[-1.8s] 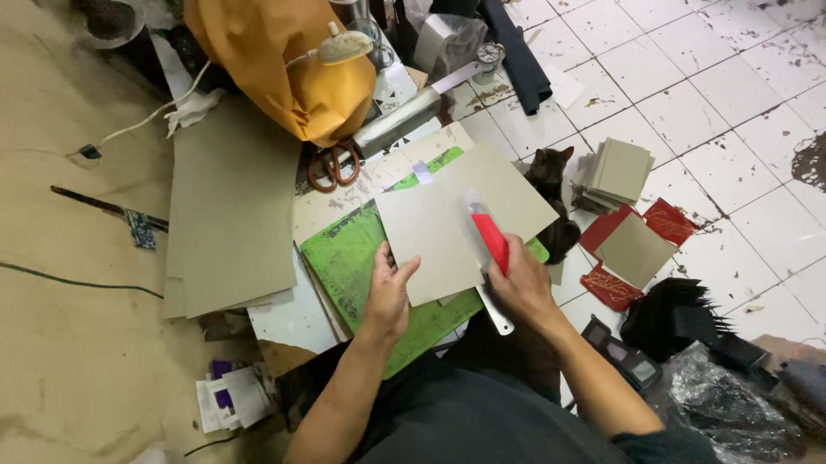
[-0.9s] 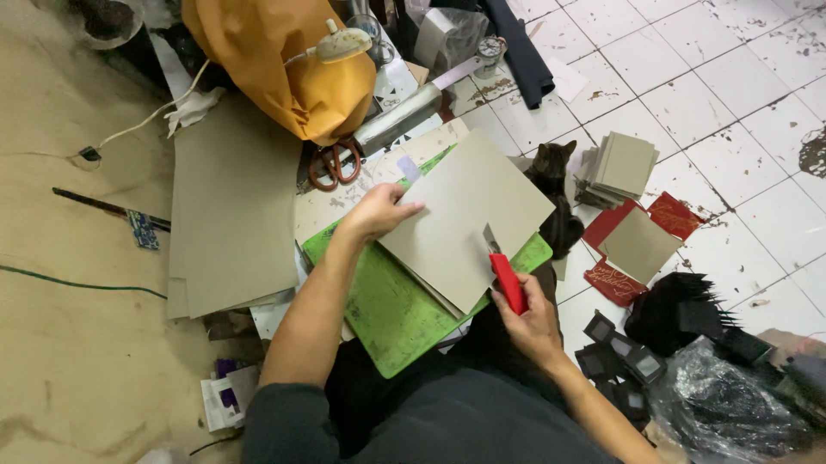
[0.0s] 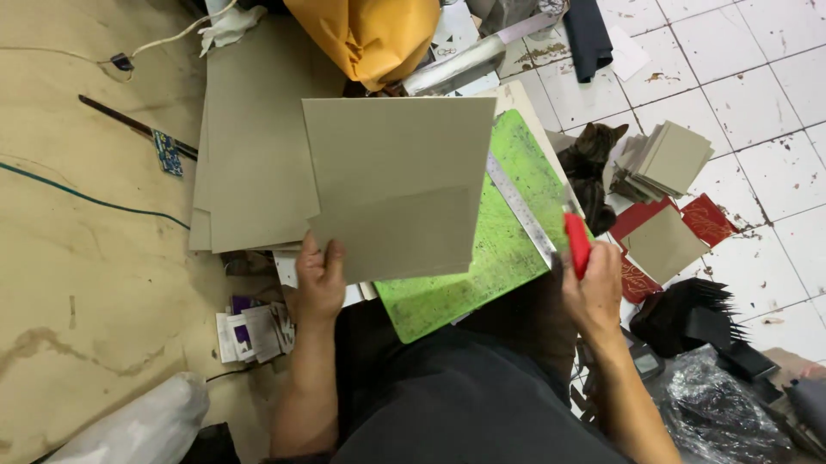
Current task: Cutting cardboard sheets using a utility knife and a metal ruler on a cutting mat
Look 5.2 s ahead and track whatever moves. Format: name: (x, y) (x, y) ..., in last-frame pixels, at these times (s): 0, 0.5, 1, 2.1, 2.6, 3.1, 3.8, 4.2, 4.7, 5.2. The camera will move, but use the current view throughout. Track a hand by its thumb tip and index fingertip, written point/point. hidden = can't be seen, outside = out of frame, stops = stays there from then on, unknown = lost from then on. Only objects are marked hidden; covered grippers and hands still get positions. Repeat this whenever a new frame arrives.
red utility knife: (577, 238) (537, 207) (543, 233) (554, 254) (539, 270) (577, 255) (550, 267) (548, 264) (541, 269) (495, 289)
metal ruler: (519, 209) (470, 132) (470, 132) (470, 132) (470, 132) (525, 193) (507, 185) (504, 180) (500, 176) (456, 192)
small stack of grey cardboard pieces: (394, 188) (433, 199) (440, 223) (449, 213) (444, 210) (449, 221) (448, 214) stops
left hand: (340, 240)/(336, 222) (375, 253)/(358, 237) (375, 263)/(358, 245) (367, 256)/(363, 247) (393, 187)/(393, 187) (406, 180)/(407, 180) (411, 173)/(405, 175) (391, 146)/(379, 146) (439, 241)/(424, 182) (444, 238)/(421, 179)
right hand: (562, 256)/(580, 249) (508, 215)/(507, 206) (507, 233)/(514, 224) (507, 255)/(512, 247) (515, 273)/(510, 270) (557, 267)/(578, 256) (533, 275)/(547, 250) (534, 274)/(549, 243) (531, 279)/(543, 246) (492, 299)/(497, 262)

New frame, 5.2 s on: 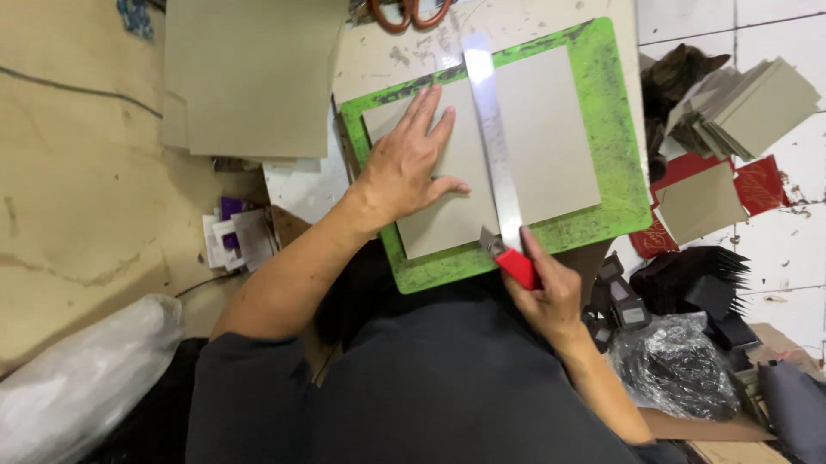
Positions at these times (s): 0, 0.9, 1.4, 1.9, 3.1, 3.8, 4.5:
red utility knife: (512, 263) (551, 233) (554, 241) (541, 255) (476, 265) stops
metal ruler: (496, 148) (494, 134) (494, 145) (499, 142) (460, 138) (463, 142) (463, 146)
left hand: (465, 194)/(452, 114) (384, 259)/(371, 222) (424, 199)/(397, 146) (454, 210)/(450, 119) (454, 214)/(443, 101) (461, 210)/(444, 98) (481, 213)/(449, 101)
right hand: (506, 272)/(522, 234) (558, 255)/(551, 219) (548, 254)/(556, 221) (526, 265)/(544, 229) (488, 277)/(495, 232) (492, 277)/(499, 237) (485, 277)/(494, 232)

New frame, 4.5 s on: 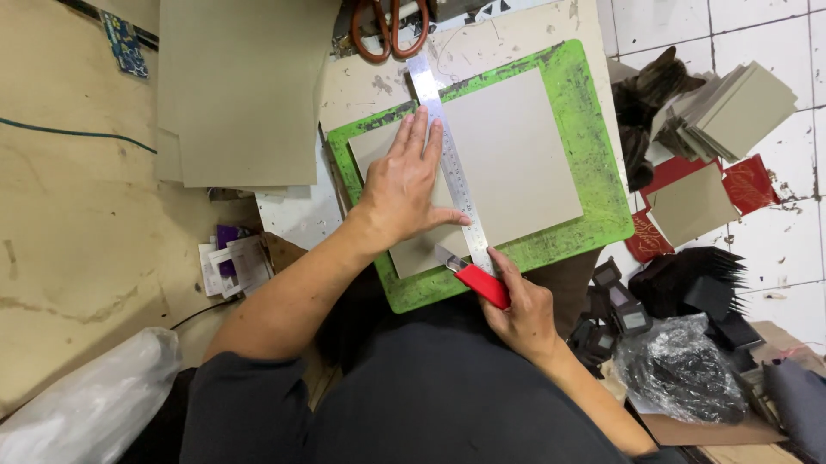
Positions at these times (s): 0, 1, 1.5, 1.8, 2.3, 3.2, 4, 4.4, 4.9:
red utility knife: (478, 281) (456, 135) (474, 187) (506, 284) (456, 126) (516, 274) (479, 209) (511, 280) (450, 130)
left hand: (473, 231)/(437, 125) (465, 231)/(438, 135) (470, 228)/(442, 134) (472, 226)/(442, 134) (467, 226)/(446, 136) (471, 227)/(442, 138) (472, 231)/(441, 142) (471, 229)/(437, 143) (469, 225)/(447, 136)
right hand: (481, 292)/(487, 248) (470, 177)/(466, 128) (486, 251)/(479, 184) (528, 354)/(513, 288) (474, 175)/(467, 121) (554, 350)/(525, 273) (491, 266)/(485, 204) (547, 353)/(521, 279) (466, 179)/(461, 122)

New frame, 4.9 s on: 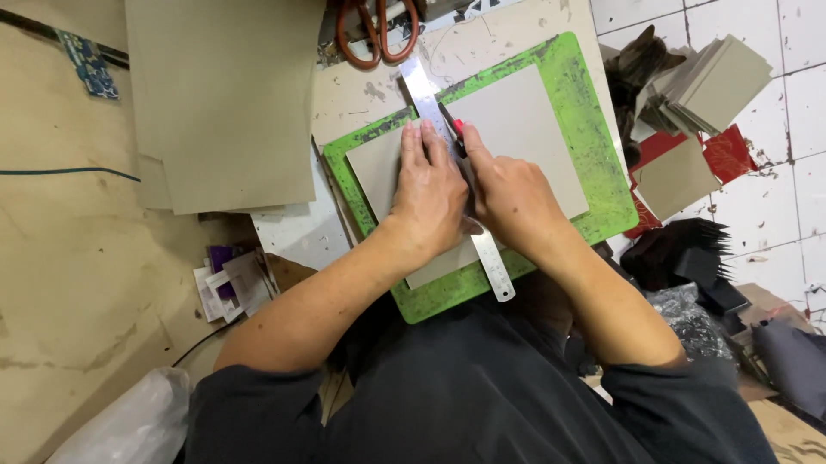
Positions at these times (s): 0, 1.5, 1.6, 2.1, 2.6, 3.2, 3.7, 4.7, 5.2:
red utility knife: (458, 131) (454, 133) (460, 145) (528, 284) (455, 131) (520, 289) (463, 140) (517, 206) (456, 140)
right hand: (478, 180)/(469, 122) (469, 189)/(459, 130) (459, 222)/(469, 138) (570, 352)/(540, 285) (480, 176)/(463, 124) (545, 353)/(531, 291) (491, 192)/(473, 134) (548, 269)/(525, 200) (477, 196)/(465, 135)

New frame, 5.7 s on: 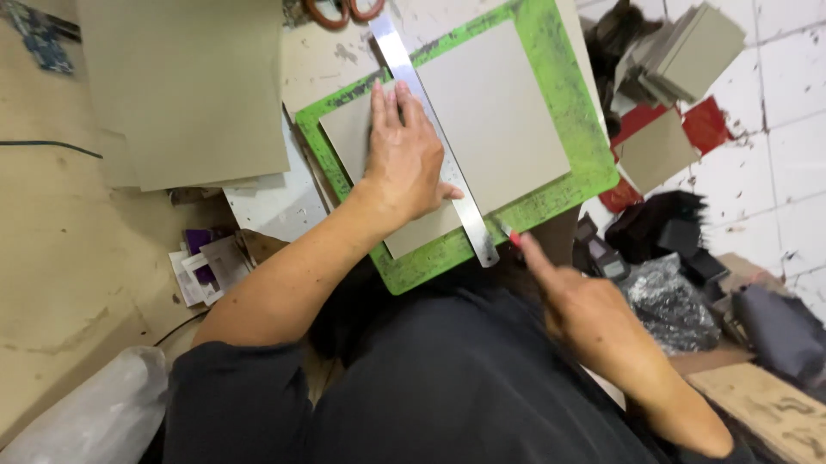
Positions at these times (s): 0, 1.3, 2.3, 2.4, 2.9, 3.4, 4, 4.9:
red utility knife: (515, 240) (474, 137) (505, 221) (479, 221) (612, 217) (622, 211) (624, 199) (545, 132)
metal ruler: (436, 142) (435, 148) (440, 153) (433, 144) (579, 129) (586, 123) stops
small stack of grey cardboard pieces: (452, 138) (452, 138) (452, 138) (451, 140) (451, 160) (485, 129) (482, 143) (440, 199)
left hand: (463, 197)/(421, 102) (459, 204)/(413, 109) (455, 183)/(411, 105) (425, 161)/(383, 91) (410, 138)/(397, 133) (505, 88)/(470, 43) (496, 97)/(467, 60) (370, 218)/(327, 180)
right hand: (564, 307)/(524, 237) (500, 195)/(481, 133) (474, 263)/(504, 206) (467, 253)/(488, 200) (588, 226)/(620, 193) (590, 221)/(617, 206) (607, 207)/(631, 200) (518, 217)/(550, 167)

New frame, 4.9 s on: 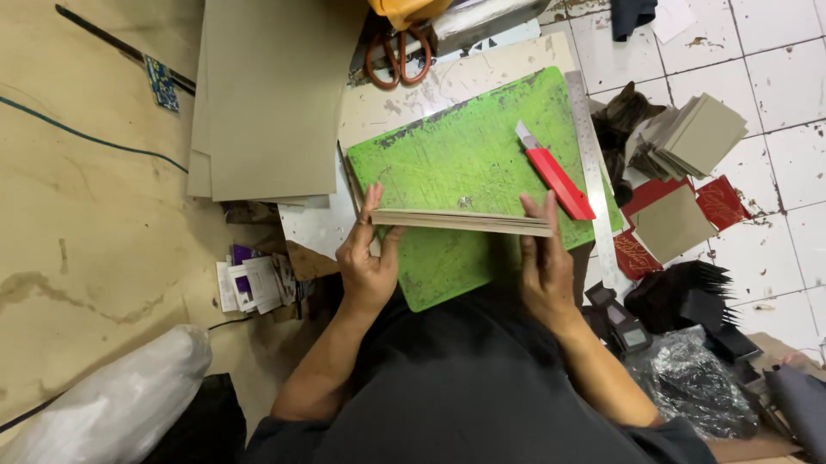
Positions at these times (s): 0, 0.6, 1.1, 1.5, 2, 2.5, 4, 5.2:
small stack of grey cardboard pieces: (461, 222) (463, 210) (455, 210) (517, 206) (782, 165) (721, 132) stops
large grey cardboard sheet: (275, 88) (275, 88) (275, 88) (275, 88) (275, 88) (275, 88) (296, 115) (292, 86)
left hand: (401, 225)/(370, 188) (400, 219)/(385, 187) (399, 219)/(392, 200) (454, 168)/(467, 142) (502, 183)/(501, 163) (505, 184)/(502, 161) (285, 95)/(211, 82) (250, 107)/(248, 139)
right hand: (527, 236)/(554, 193) (524, 226)/(535, 182) (524, 222)/(513, 205) (631, 239)/(629, 222) outside (681, 200)/(678, 200) (503, 446)/(490, 453) (349, 114)/(357, 101)

